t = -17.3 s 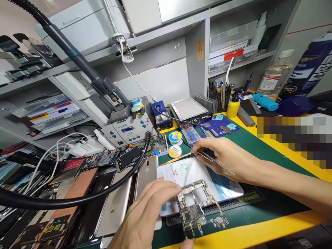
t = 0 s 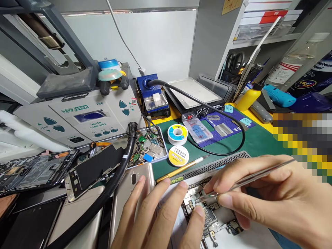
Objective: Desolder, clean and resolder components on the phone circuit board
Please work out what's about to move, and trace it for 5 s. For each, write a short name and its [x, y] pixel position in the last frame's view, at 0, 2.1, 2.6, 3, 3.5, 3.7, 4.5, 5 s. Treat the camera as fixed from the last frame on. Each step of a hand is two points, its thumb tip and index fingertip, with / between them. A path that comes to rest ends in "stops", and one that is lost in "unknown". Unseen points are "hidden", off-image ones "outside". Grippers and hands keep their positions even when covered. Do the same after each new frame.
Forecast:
phone circuit board: hidden hidden hidden hidden [207, 210] [170, 204] [226, 215] [225, 210]
metal tweezers: [246, 181] [247, 167] [253, 176] [260, 170] [288, 147] [293, 135] [266, 127] [303, 150]
right hand: [210, 202]/[214, 195] [212, 187]/[241, 224] [215, 200]/[221, 207] [226, 214]/[216, 190] [273, 175]/[238, 153] [267, 172]/[243, 149] [232, 146]/[243, 150] [283, 190]/[263, 173]

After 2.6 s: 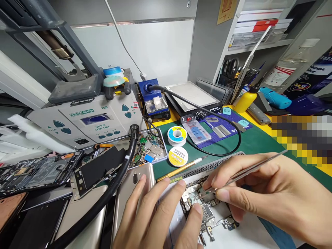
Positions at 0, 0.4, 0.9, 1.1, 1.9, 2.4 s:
phone circuit board: hidden hidden [204, 207] [169, 199] [221, 210] [221, 206]
metal tweezers: [245, 173] [252, 167] [273, 146] [279, 135] [258, 128] [288, 148]
right hand: [210, 196]/[217, 203] [220, 208]/[212, 187] [258, 169]/[231, 152] [255, 168]/[236, 148] [227, 146]/[237, 150] [268, 184]/[253, 169]

